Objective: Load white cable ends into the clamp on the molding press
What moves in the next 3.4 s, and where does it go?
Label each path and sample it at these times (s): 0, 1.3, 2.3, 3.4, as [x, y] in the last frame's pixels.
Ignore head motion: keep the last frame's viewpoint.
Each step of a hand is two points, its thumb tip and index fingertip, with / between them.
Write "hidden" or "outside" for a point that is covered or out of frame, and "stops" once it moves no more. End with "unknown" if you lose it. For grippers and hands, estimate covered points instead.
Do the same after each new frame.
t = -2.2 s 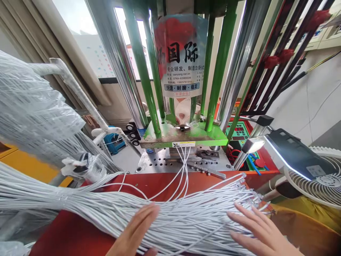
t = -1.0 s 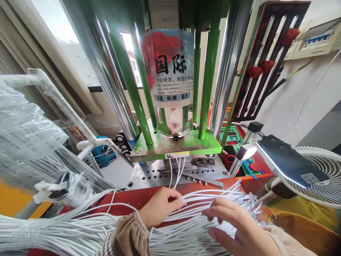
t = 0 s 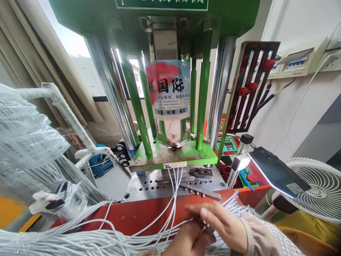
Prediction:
slotted metal clamp bar: [201, 191] [196, 194] [193, 199] [194, 197]
small bunch of white cables: [205, 229] [188, 216] [187, 218] [184, 215]
left hand: [213, 225]/[210, 233] [196, 206]/[197, 220] [199, 209]/[199, 226] [184, 194]/[186, 206]
right hand: [201, 205]/[190, 198] [199, 200]/[194, 188] [196, 218]/[190, 194] [196, 210]/[189, 192]

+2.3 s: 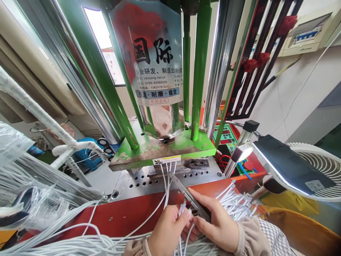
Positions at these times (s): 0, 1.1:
left hand: [196, 207]/[196, 223] [179, 191]/[181, 202]
right hand: [192, 218]/[185, 191] [192, 210]/[184, 188]

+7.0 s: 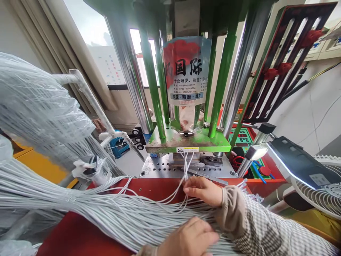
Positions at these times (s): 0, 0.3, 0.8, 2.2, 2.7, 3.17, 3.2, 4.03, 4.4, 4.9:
small bunch of white cables: hidden hidden hidden [227, 228] [202, 190] [195, 186] [196, 186] [195, 191] [195, 193] [193, 195]
left hand: [208, 244]/[217, 228] [176, 237]/[184, 202] [174, 201]/[178, 195] [226, 237]/[227, 252] [212, 190]/[211, 197] [204, 183]/[202, 194] [204, 183]/[202, 194] [205, 180]/[199, 190] [203, 180]/[200, 191] [199, 177]/[200, 185]
right hand: [186, 193]/[190, 197] [209, 180]/[210, 176] [229, 194]/[220, 190] [232, 200]/[222, 205] [210, 180]/[207, 174] [210, 177]/[201, 180] [210, 177]/[200, 179] [206, 184]/[203, 170] [205, 184]/[203, 171] [206, 185]/[201, 174]

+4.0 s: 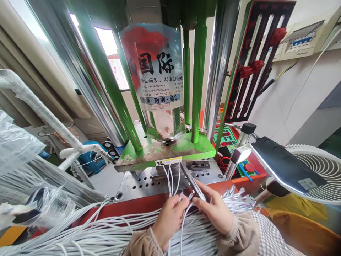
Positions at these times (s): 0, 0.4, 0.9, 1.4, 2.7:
slotted metal clamp bar: [194, 186] [194, 186] [195, 189] [192, 194] [192, 196]
small bunch of white cables: [182, 210] [183, 211] [180, 214] [181, 217] [184, 217]
left hand: [193, 194]/[187, 205] [191, 194]/[188, 206] [186, 191]/[189, 198] [185, 191]/[185, 204] [184, 193]/[183, 205]
right hand: [194, 199]/[190, 180] [193, 200]/[190, 182] [194, 199]/[189, 184] [192, 205]/[188, 185] [200, 215]/[190, 191]

